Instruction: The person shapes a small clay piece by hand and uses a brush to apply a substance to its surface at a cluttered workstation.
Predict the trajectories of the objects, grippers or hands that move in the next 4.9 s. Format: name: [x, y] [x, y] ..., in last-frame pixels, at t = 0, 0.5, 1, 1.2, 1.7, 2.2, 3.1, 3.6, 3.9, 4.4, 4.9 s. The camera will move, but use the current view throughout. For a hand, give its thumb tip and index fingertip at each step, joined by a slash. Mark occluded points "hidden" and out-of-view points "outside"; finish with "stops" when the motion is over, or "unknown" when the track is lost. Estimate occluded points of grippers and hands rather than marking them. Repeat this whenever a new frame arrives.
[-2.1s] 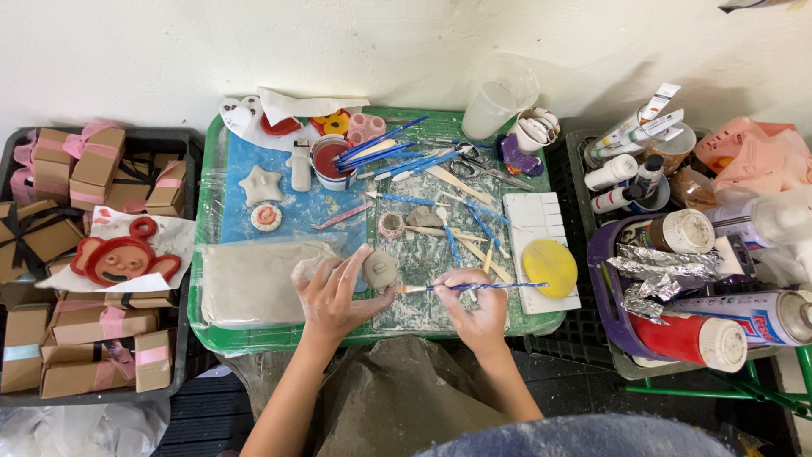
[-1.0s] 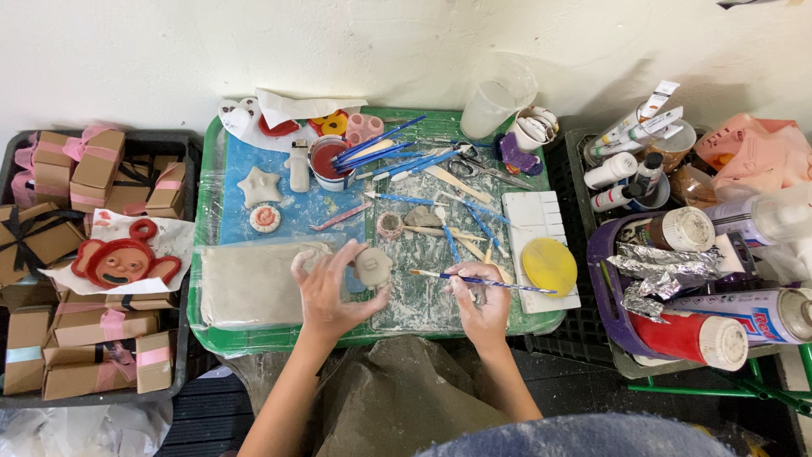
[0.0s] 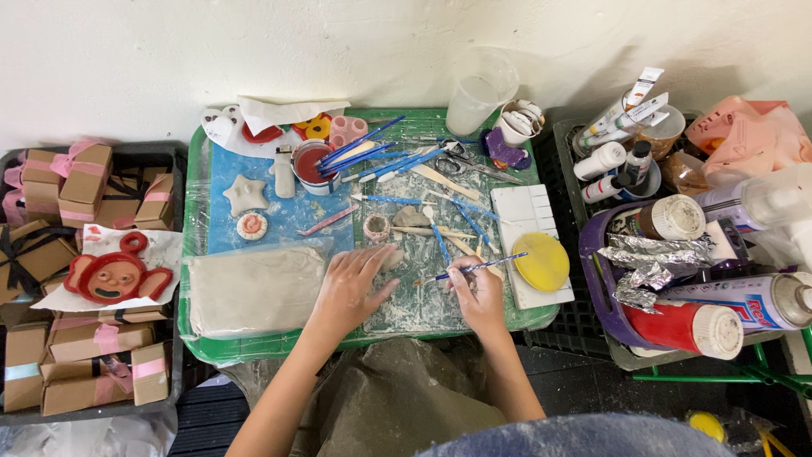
small round gray clay piece: [391, 258] [389, 260] [392, 258] [392, 259] [389, 258] [388, 268] [380, 268] [375, 260] [373, 260] [378, 260] [382, 262]
blue-handled paintbrush: [473, 268] [472, 267] [452, 281] [442, 273] [421, 304] stops
left hand: [395, 282]/[390, 245] [386, 273]/[388, 248] [385, 266]/[387, 245] [382, 265]/[386, 247] [377, 265]/[381, 244] [376, 277]/[375, 260] [394, 279]/[375, 266] [402, 284]/[361, 255] [397, 283]/[356, 245] [400, 283]/[367, 246] [400, 282]/[370, 248]
right hand: [452, 271]/[450, 270] [450, 270]/[448, 269] [448, 263]/[450, 274] [431, 259]/[452, 254] [404, 257]/[396, 239] [397, 275]/[397, 264] [389, 271]/[397, 265] [376, 264]/[388, 253] [372, 264]/[393, 261] [387, 274]/[395, 267] [383, 274]/[390, 267]

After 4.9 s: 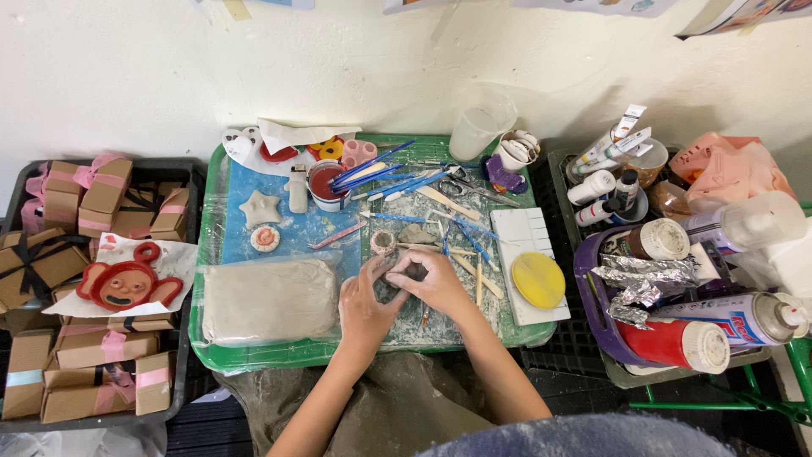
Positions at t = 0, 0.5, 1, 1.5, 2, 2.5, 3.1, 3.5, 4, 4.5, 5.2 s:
small round gray clay piece: [390, 268] [390, 271] [393, 275] [395, 276] [396, 273] [395, 269] [393, 274] [394, 274] [398, 272] [385, 277] [394, 285]
left hand: [405, 288]/[379, 254] [402, 291]/[379, 261] [411, 291]/[380, 254] [394, 306]/[378, 269] [396, 300]/[388, 265] [400, 304]/[381, 257] [396, 297]/[385, 265] [397, 303]/[377, 261] [401, 304]/[387, 260] [398, 295]/[383, 254] [388, 288]/[391, 263]
right hand: [390, 280]/[397, 274] [389, 282]/[397, 274] [399, 268]/[400, 261] [404, 289]/[404, 268] [402, 283]/[398, 266] [403, 285]/[395, 269] [405, 285]/[398, 268] [399, 290]/[393, 269] [409, 277]/[402, 261] [405, 276]/[399, 257] [400, 307]/[409, 280]

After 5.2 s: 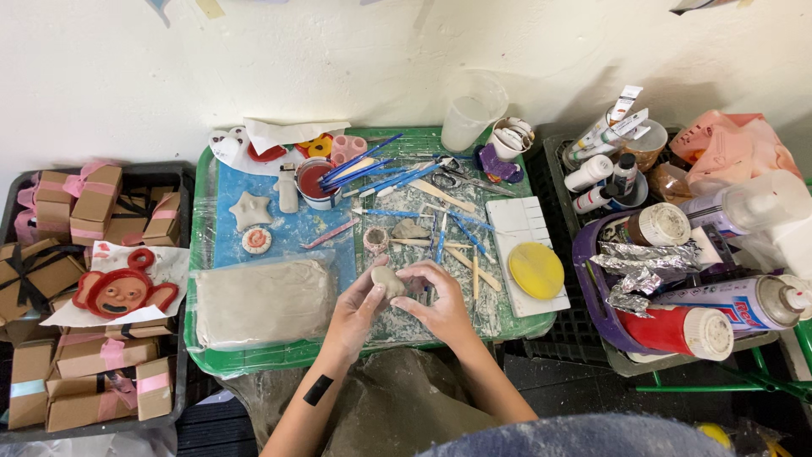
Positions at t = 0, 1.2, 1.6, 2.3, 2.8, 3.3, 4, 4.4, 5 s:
small round gray clay piece: [387, 282] [369, 275] [369, 277] [374, 289] [369, 290] [369, 283] [375, 283] stops
left hand: [380, 285]/[383, 259] [346, 272]/[377, 261] [354, 276]/[371, 260] [363, 282]/[377, 278] [347, 275]/[377, 275] [389, 309]/[373, 261] [394, 299]/[377, 262] stops
right hand: [393, 304]/[401, 276] [408, 298]/[415, 284] [435, 299]/[437, 289] [462, 292]/[463, 285] [426, 240]/[425, 231] [401, 226]/[405, 222] [418, 276]/[418, 268] [414, 284]/[409, 276] [409, 284]/[406, 279]

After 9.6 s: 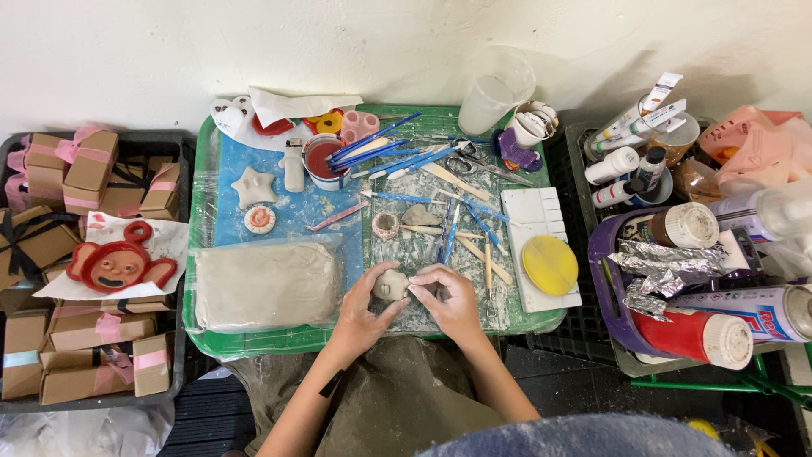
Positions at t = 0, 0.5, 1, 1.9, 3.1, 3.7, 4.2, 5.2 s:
right hand: [414, 288]/[413, 282] [411, 289]/[410, 287] [415, 290]/[416, 284] [438, 258]/[424, 245] [417, 282]/[416, 278] [416, 301]/[420, 283] [421, 299]/[424, 281] [415, 302]/[412, 287]

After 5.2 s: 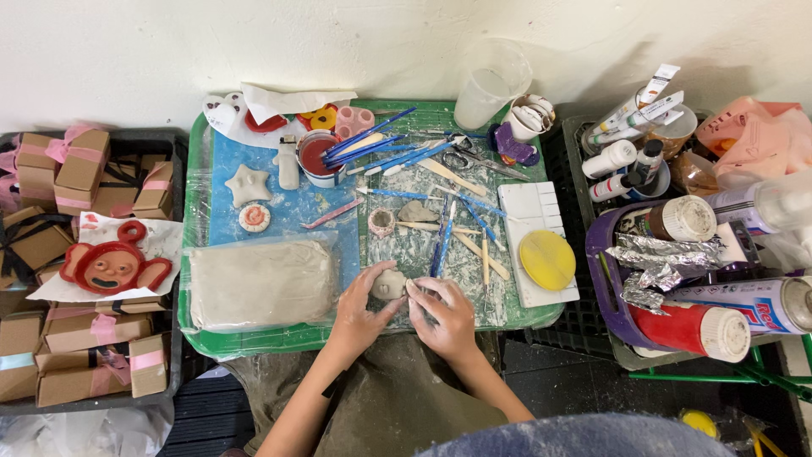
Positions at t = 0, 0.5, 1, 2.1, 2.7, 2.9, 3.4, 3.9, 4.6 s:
small round gray clay piece: [390, 284] [392, 289] [392, 289] [393, 289] [388, 288] [381, 284] [358, 273] stops
left hand: [402, 300]/[390, 262] [407, 308]/[398, 267] [408, 310]/[398, 268] [406, 307]/[397, 266] [401, 309]/[393, 264] [395, 304]/[384, 261] [372, 292]/[356, 245] [373, 294]/[353, 245] [377, 296]/[360, 247]
right hand: [413, 301]/[410, 286] [414, 290]/[414, 280] [416, 292]/[416, 281] [429, 283]/[427, 277] [414, 300]/[414, 285] [428, 270]/[422, 260] [415, 242]/[419, 231] [394, 279]/[398, 269] [390, 281]/[401, 257]

